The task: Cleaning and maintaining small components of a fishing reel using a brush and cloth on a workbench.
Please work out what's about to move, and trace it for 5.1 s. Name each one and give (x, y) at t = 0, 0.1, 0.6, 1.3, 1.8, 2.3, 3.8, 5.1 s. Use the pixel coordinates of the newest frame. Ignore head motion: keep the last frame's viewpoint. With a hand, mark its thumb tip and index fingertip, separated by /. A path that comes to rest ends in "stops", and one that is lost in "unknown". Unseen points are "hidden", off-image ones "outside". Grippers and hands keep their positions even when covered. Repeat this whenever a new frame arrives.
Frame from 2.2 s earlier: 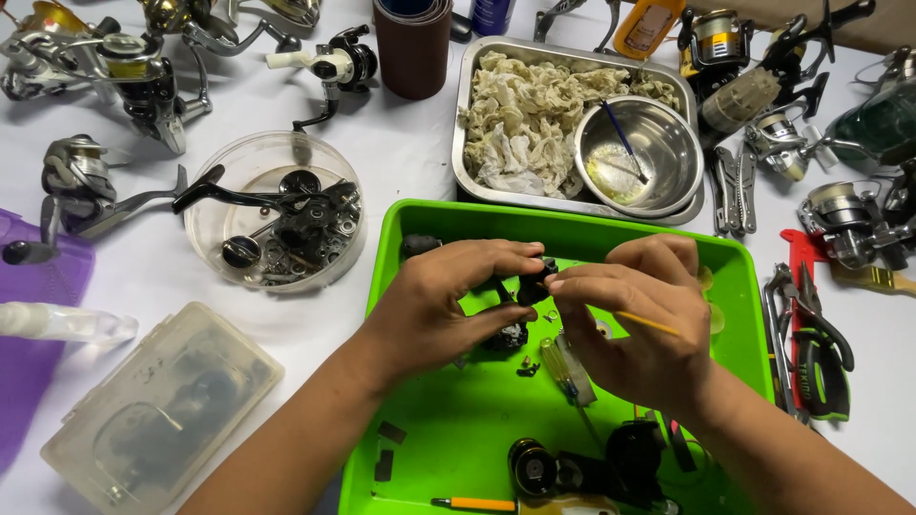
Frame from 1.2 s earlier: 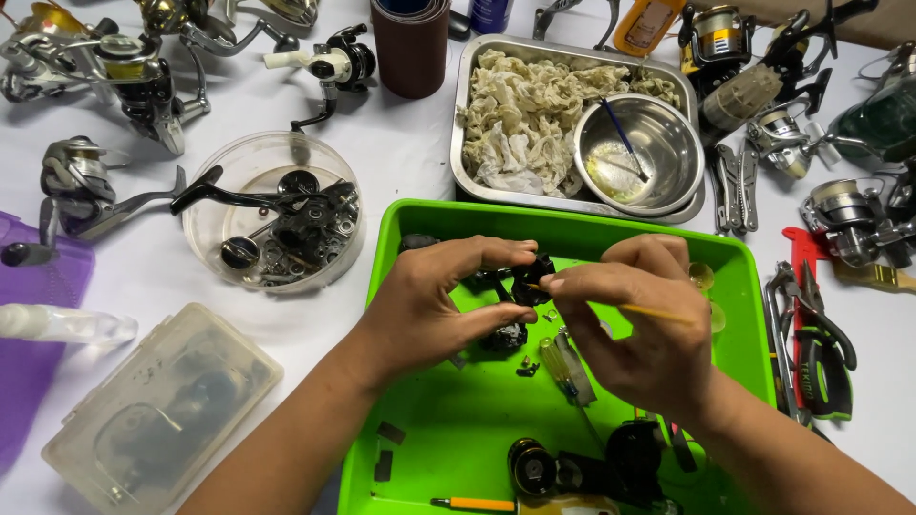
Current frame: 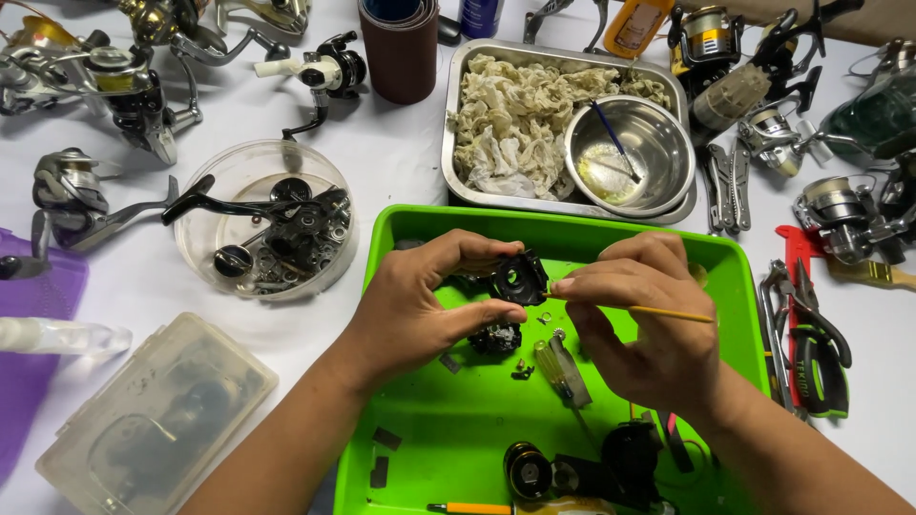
thin yellowish wooden stick: (630, 306) (622, 301) (624, 282) (625, 285) (612, 310) (612, 300) (527, 71) (532, 44)
right hand: (572, 296)/(565, 286) (569, 296)/(560, 273) (568, 292)/(564, 278) (571, 296)/(570, 273) (553, 318)/(558, 296) (561, 314)/(547, 295) (516, 105)/(511, 96) (509, 74)/(531, 72)

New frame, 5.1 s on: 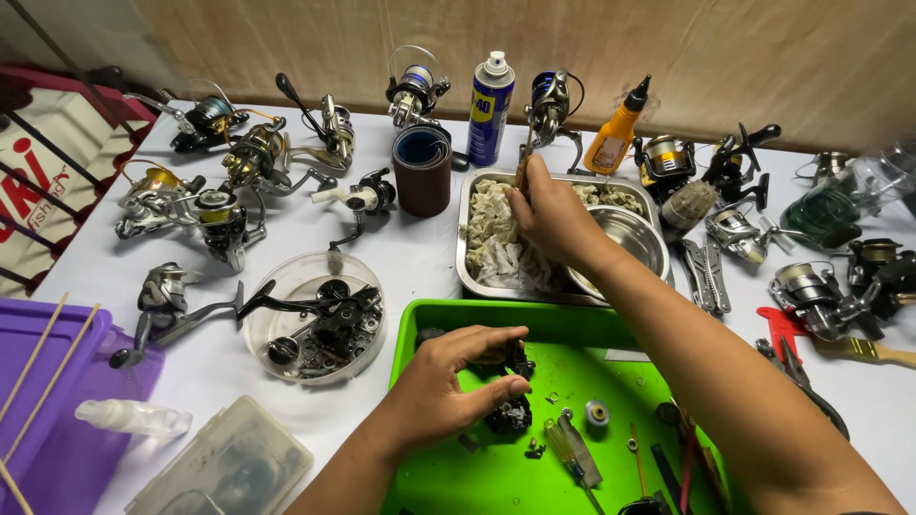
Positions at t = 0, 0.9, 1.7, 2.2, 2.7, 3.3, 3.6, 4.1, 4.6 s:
black plastic reel side cover: (517, 360) (510, 355) (515, 354) (528, 332) (529, 339) (532, 345) stops
thin yellowish wooden stick: (522, 172) (609, 175) (634, 309) (658, 327) (641, 338) (615, 348) (616, 353) (616, 357) (614, 363)
left hand: (525, 387)/(528, 331) (518, 380)/(517, 317) (524, 382)/(518, 317) (541, 363)/(537, 298) (535, 368)/(532, 308) (536, 375)/(532, 317) stops
right hand: (507, 193)/(523, 191) (567, 197)/(553, 194) (582, 327)/(579, 313) (592, 329)/(597, 320) (582, 336)/(584, 325) (559, 349)/(561, 341) (559, 352)/(558, 347) (559, 355)/(559, 354) (552, 356)/(552, 357)

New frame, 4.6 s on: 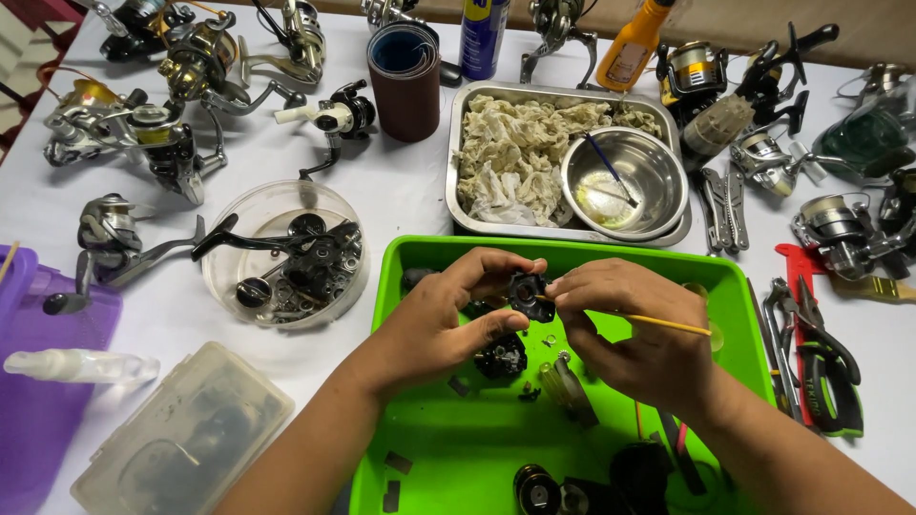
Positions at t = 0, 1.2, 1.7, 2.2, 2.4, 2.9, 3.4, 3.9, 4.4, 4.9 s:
thin yellowish wooden stick: (627, 315) (612, 275) (609, 266) (597, 284) (601, 282) (605, 282) (603, 287) stops
left hand: (530, 324)/(535, 264) (518, 310)/(532, 249) (523, 314)/(542, 255) (523, 318)/(541, 257) (520, 318)/(540, 257) (515, 314)/(537, 257) (515, 311)/(537, 256) (515, 314)/(539, 258) (514, 309)/(541, 263) (513, 306)/(541, 263)
right hand: (554, 307)/(555, 308) (560, 287)/(562, 275) (558, 284)/(563, 267) (543, 298)/(545, 287) (542, 295)/(546, 285) (548, 292)/(550, 283) (544, 296)/(545, 290) stops

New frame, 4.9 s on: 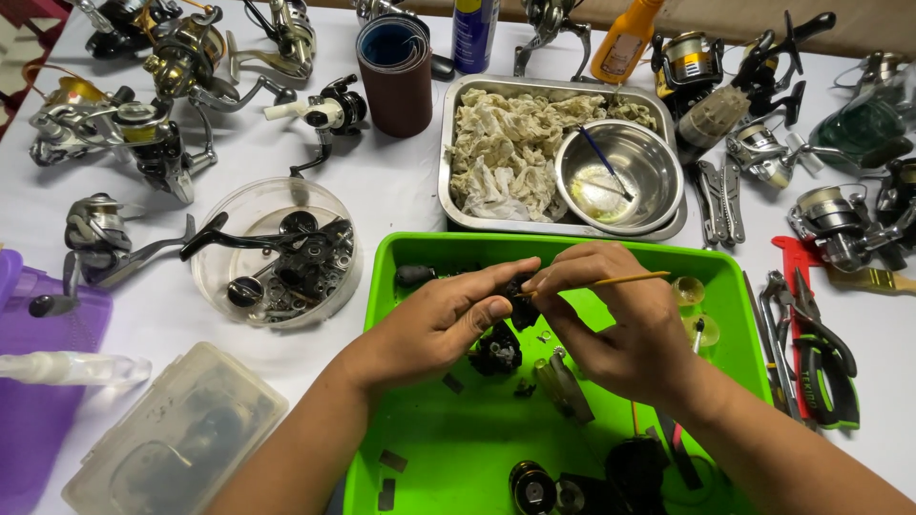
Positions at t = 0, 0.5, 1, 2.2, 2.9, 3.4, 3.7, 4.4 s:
left hand: (507, 302)/(536, 258) (500, 300)/(530, 255) (503, 304)/(532, 259) (504, 301)/(531, 257) (501, 300)/(531, 258) (501, 303)/(530, 261) (496, 299)/(523, 260) (488, 287)/(519, 248)

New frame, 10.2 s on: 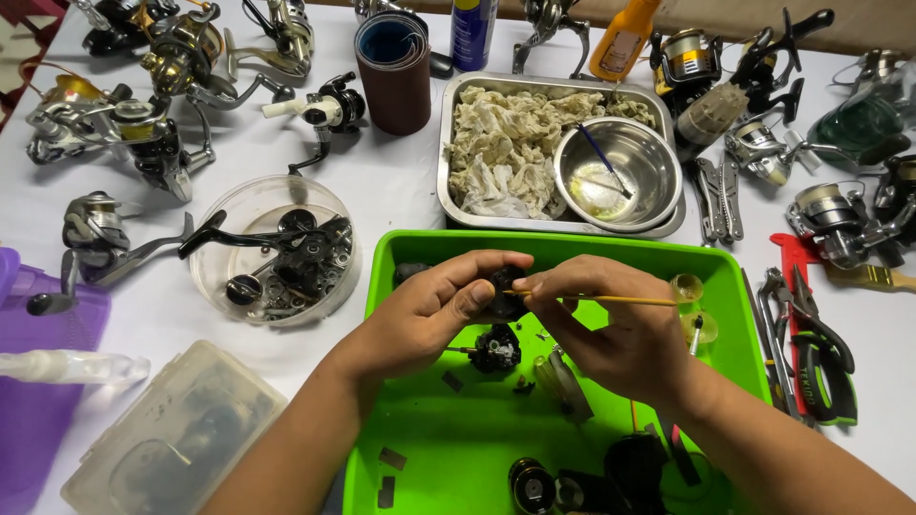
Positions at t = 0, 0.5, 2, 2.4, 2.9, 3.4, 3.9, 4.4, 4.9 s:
thin yellowish wooden stick: (591, 298) (590, 291) (607, 282) (599, 281) (598, 287) (597, 286) (595, 288) (608, 282) (600, 286)
right hand: (528, 295)/(529, 296) (527, 290)/(529, 292) (541, 291)/(545, 288) (536, 285)/(542, 279) (533, 292)/(538, 287) (532, 289)/(540, 285) (532, 294)/(539, 292) (542, 288)/(550, 288) (538, 294)/(544, 294)

